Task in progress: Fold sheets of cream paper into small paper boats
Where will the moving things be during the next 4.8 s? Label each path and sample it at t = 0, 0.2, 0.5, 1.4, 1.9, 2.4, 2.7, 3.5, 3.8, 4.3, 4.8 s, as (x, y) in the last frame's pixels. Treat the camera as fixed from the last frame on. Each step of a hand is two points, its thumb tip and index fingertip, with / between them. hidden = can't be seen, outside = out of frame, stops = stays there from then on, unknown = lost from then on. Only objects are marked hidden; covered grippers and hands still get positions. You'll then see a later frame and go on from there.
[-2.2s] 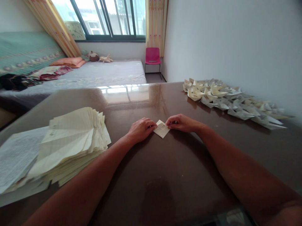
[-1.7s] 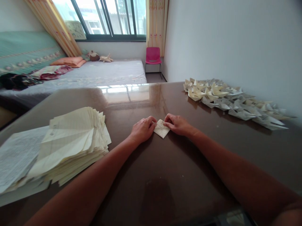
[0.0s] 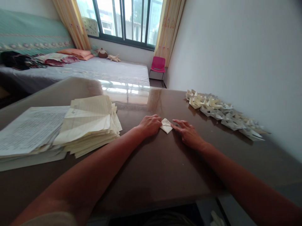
cream folded paper boat: (166, 126) (166, 126) (166, 126) (165, 130) (165, 122) (167, 118) (167, 121) (164, 124) (164, 124) stops
left hand: (160, 126)/(161, 128) (159, 125)/(160, 128) (159, 126)/(159, 128) (161, 126)/(161, 126) (166, 120)/(165, 116) (165, 119)/(166, 116) (162, 121)/(163, 120) (160, 127)/(157, 131) (160, 127)/(158, 130) (160, 122)/(154, 127) (160, 124)/(153, 128)
right hand: (184, 133)/(171, 124) (176, 128)/(167, 124) (170, 126)/(166, 127) (167, 126)/(167, 121) (170, 120)/(169, 113) (171, 120)/(169, 120) (168, 123)/(168, 117) (170, 125)/(166, 126) (170, 127)/(166, 128) (165, 121)/(166, 125) (164, 122)/(168, 125)

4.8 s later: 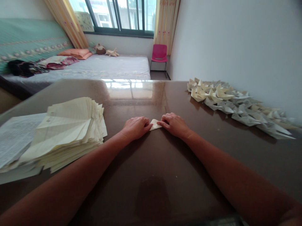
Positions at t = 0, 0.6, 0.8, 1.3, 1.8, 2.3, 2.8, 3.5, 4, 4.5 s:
left hand: (153, 125)/(145, 130) (153, 125)/(149, 129) (154, 129)/(150, 132) (151, 129)/(153, 131) (152, 128)/(149, 128) (151, 124)/(147, 127) (153, 123)/(147, 127) (153, 126)/(153, 129) (153, 126)/(154, 129) (153, 126)/(157, 126)
right hand: (158, 122)/(163, 125) (158, 123)/(163, 125) (159, 125)/(163, 125) (164, 130)/(162, 129) (162, 123)/(163, 126) (162, 121)/(164, 125) (159, 122)/(165, 125) (163, 123)/(166, 122) (164, 123)/(160, 123) (160, 127)/(158, 125)

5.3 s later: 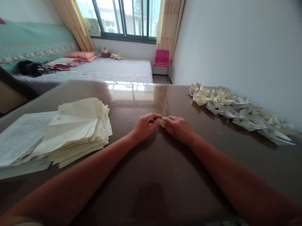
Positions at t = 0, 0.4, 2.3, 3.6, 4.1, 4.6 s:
cream folded paper boat: (163, 123) (163, 122) (160, 129) (161, 129) (161, 125) (162, 126)
left hand: (160, 120)/(162, 119) (163, 126)/(162, 119) (155, 135)/(156, 138) (162, 134)/(163, 119) (160, 125)/(159, 126) (161, 124)/(161, 124)
right hand: (165, 125)/(162, 120) (164, 124)/(163, 121) (164, 135)/(159, 133) (162, 132)/(159, 120) (163, 125)/(163, 123) (164, 124)/(163, 123)

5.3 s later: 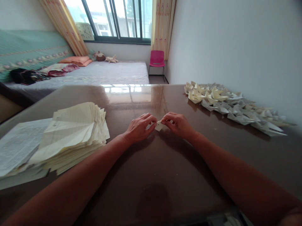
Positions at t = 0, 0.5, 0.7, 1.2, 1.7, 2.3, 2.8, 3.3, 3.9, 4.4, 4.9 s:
cream folded paper boat: (159, 126) (158, 125) (158, 123) (157, 119) (156, 122) (157, 125) (157, 125) (156, 126) (158, 121) stops
left hand: (156, 124)/(156, 124) (155, 124)/(155, 124) (152, 121)/(152, 121) (146, 119)/(147, 118) (152, 126)/(152, 126) (154, 128)/(153, 127) (153, 127)/(149, 128) (154, 128)/(152, 123) (159, 124)/(154, 129) (157, 128)/(154, 133) (155, 127)/(151, 132)
right hand: (163, 122)/(163, 124) (164, 123)/(162, 125) (165, 119)/(164, 120) (167, 119)/(168, 118) (167, 124)/(167, 123) (161, 127)/(161, 128) (163, 126)/(166, 126) (162, 126)/(166, 126) (159, 122)/(159, 126) (159, 127)/(160, 127) (162, 125)/(163, 126)

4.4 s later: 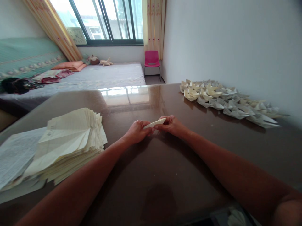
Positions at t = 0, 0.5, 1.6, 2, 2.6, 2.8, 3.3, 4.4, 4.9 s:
cream folded paper boat: (155, 123) (156, 124) (156, 127) (154, 126) (206, 115) (235, 113) (216, 110) (218, 112) (218, 112)
cream lined paper sheet: (62, 137) (62, 137) (62, 137) (62, 137) (62, 137) (62, 137) (62, 137) (62, 137) (56, 141)
left hand: (154, 129)/(152, 134) (153, 128)/(149, 133) (153, 132)/(153, 131) (156, 131)/(153, 128) (153, 128)/(154, 121) (151, 126)/(152, 120) (150, 124)/(151, 122) (149, 135)/(153, 132) (67, 159)/(76, 139)
right hand: (156, 128)/(157, 128) (159, 125)/(160, 127) (159, 128)/(159, 127) (153, 128)/(152, 127) (211, 116)/(209, 118) (241, 113)/(239, 115) (219, 110)/(218, 113) (171, 117)/(168, 115) (175, 118)/(171, 116)

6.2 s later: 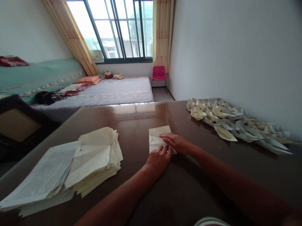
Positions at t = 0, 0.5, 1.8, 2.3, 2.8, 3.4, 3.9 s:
left hand: (168, 155)/(169, 152) (149, 149)/(158, 148) (152, 141)/(155, 138) (156, 142)/(159, 137) (162, 150)/(165, 143) (155, 142)/(154, 133) (156, 142)/(154, 133)
right hand: (164, 141)/(158, 139) (178, 144)/(165, 143) (167, 135)/(166, 136) (168, 136)/(166, 136) (162, 150)/(157, 139) (165, 141)/(165, 130) (166, 143)/(165, 132)

